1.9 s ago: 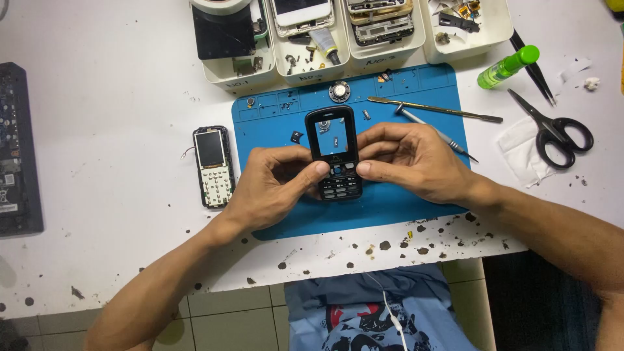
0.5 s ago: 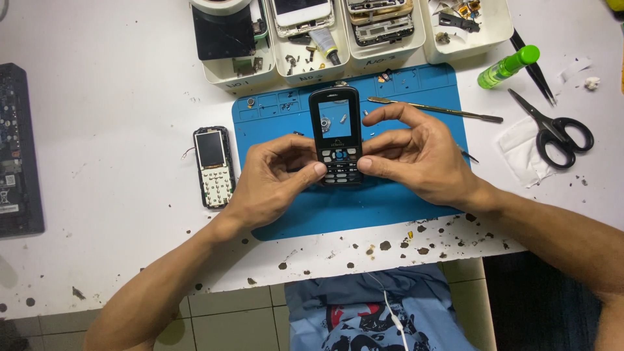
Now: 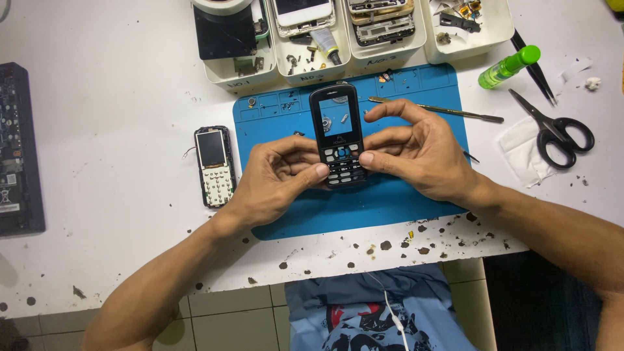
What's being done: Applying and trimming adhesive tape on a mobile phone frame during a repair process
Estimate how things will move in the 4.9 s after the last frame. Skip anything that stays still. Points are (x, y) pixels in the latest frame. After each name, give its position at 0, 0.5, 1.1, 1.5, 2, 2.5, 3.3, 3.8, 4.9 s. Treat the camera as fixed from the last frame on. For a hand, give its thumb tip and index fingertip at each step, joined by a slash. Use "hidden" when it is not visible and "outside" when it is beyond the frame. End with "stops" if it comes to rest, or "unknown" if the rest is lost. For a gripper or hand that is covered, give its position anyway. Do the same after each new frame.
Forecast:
black phone front frame: (338, 137) (337, 142) (342, 153) (340, 160) (342, 152) (344, 145) (345, 155) (339, 156) (335, 140)
left hand: (326, 167)/(331, 150) (326, 171)/(332, 158) (330, 170)/(333, 172) (332, 177)/(335, 179) (332, 170)/(335, 169) (330, 176)/(338, 163) (334, 186)/(338, 175) (328, 170)/(329, 178) (324, 172)/(329, 155)
right hand: (365, 161)/(364, 119) (361, 166)/(360, 121) (361, 165)/(362, 121) (358, 172)/(361, 119) (359, 167)/(367, 111) (363, 161)/(371, 109) (363, 170)/(367, 112) (358, 170)/(362, 115) (360, 179)/(348, 124)

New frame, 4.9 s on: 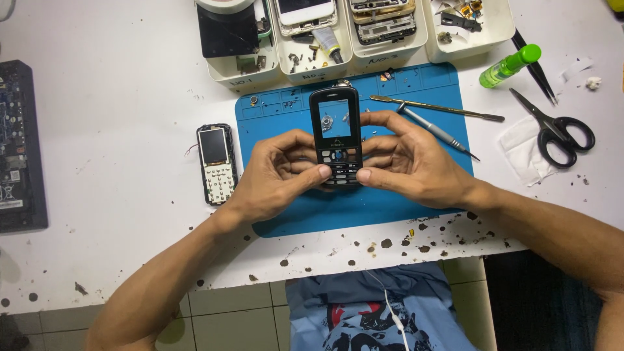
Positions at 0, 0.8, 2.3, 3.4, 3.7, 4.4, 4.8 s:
black phone front frame: (337, 137) (335, 146) (323, 178) (319, 188) (316, 190) (316, 185) (317, 184)
left hand: (327, 169)/(331, 152) (320, 164)/(324, 156) (287, 166)/(295, 112) (309, 206)/(314, 170) (313, 208)/(295, 181) (314, 202)/(326, 171) (317, 199)/(329, 172)
right hand: (362, 176)/(351, 121) (362, 184)/(351, 130) (347, 189)/(332, 153) (343, 223)/(347, 181) (347, 217)/(339, 173) (352, 199)/(343, 162) (349, 197)/(344, 160)

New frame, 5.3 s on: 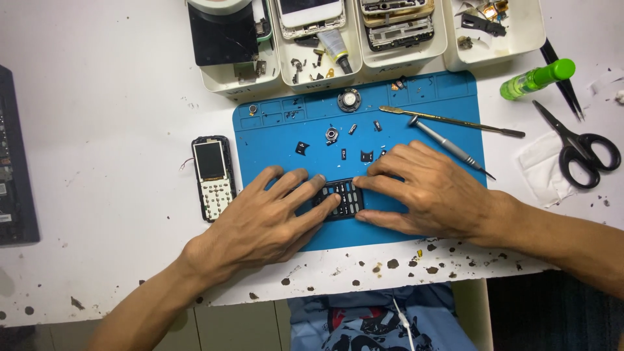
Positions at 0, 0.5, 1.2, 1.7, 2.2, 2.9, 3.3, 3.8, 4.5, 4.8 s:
black phone front frame: (322, 202) (315, 198) (309, 192) (309, 193) (309, 193) (309, 193) (309, 193) (309, 193) (312, 195) (311, 199)
small black notched plastic piece: (302, 148) (302, 148) (302, 148) (302, 148) (302, 148) (301, 155) (298, 181) (310, 185) hidden hidden
left hand: (322, 220)/(336, 197) (317, 217)/(321, 191) (304, 211)/(314, 189) (290, 170)/(278, 170) (286, 162)/(278, 156) (299, 160)/(299, 147) (289, 182)/(296, 183) (308, 194)/(315, 184) (318, 214)/(320, 197) (329, 217)/(324, 202)

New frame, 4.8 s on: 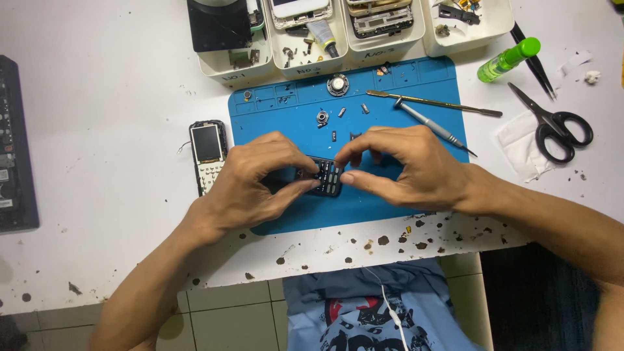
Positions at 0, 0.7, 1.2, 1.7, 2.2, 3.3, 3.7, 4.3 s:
left hand: (320, 186)/(315, 171) (291, 193)/(297, 160) (293, 194)/(302, 166) (293, 195)/(302, 166) (293, 194)/(302, 164) (292, 194)/(302, 166) (290, 192)/(298, 168) (294, 189)/(300, 165)
right hand: (345, 180)/(338, 158) (317, 163)/(311, 158) (316, 159)/(308, 150) (315, 163)/(307, 150) (316, 170)/(309, 141) (321, 153)/(308, 147) (312, 164)/(307, 144) (376, 163)/(365, 153)

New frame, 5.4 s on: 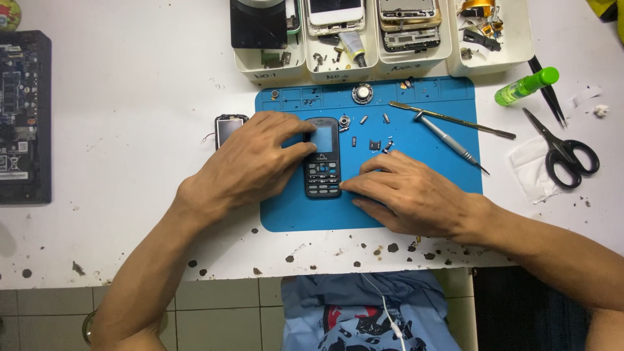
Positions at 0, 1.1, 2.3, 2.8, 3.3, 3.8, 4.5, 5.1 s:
left hand: (301, 156)/(314, 145) (297, 185)/(321, 174) (293, 188)/(325, 176) (294, 186)/(333, 177) (294, 192)/(326, 175) (292, 196)/(330, 177) (272, 190)/(314, 176) (296, 191)/(314, 173)
right hand: (353, 203)/(343, 184) (339, 206)/(334, 173) (349, 206)/(331, 174) (397, 146)/(385, 135) (524, 56)/(529, 40) (616, 10)/(601, 48) (350, 216)/(331, 176) (334, 221)/(329, 173)

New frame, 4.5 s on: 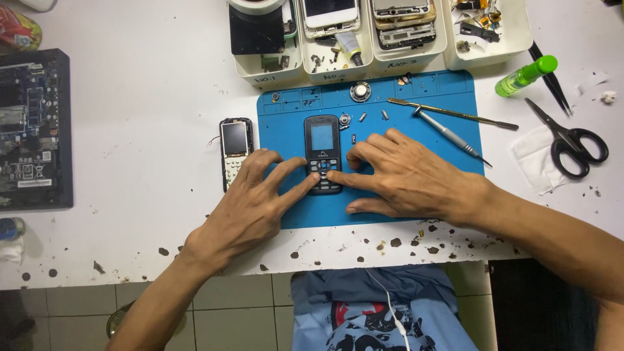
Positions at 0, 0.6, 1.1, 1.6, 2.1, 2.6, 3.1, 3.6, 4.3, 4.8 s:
left hand: (274, 190)/(314, 175) (298, 190)/(314, 172) (282, 193)/(306, 178) (304, 190)/(315, 176) (308, 190)/(318, 177) (311, 191)/(320, 179) (305, 188)/(295, 190) (306, 183)/(319, 159) (298, 178)/(328, 171) (294, 181)/(325, 172)
right hand: (350, 213)/(331, 175) (335, 218)/(328, 172) (349, 205)/(338, 174) (344, 187)/(339, 175) (343, 184)/(337, 176) (344, 186)/(334, 183) (362, 181)/(363, 177) (412, 114)/(412, 101) (400, 126)/(399, 113) (366, 169)/(367, 157)

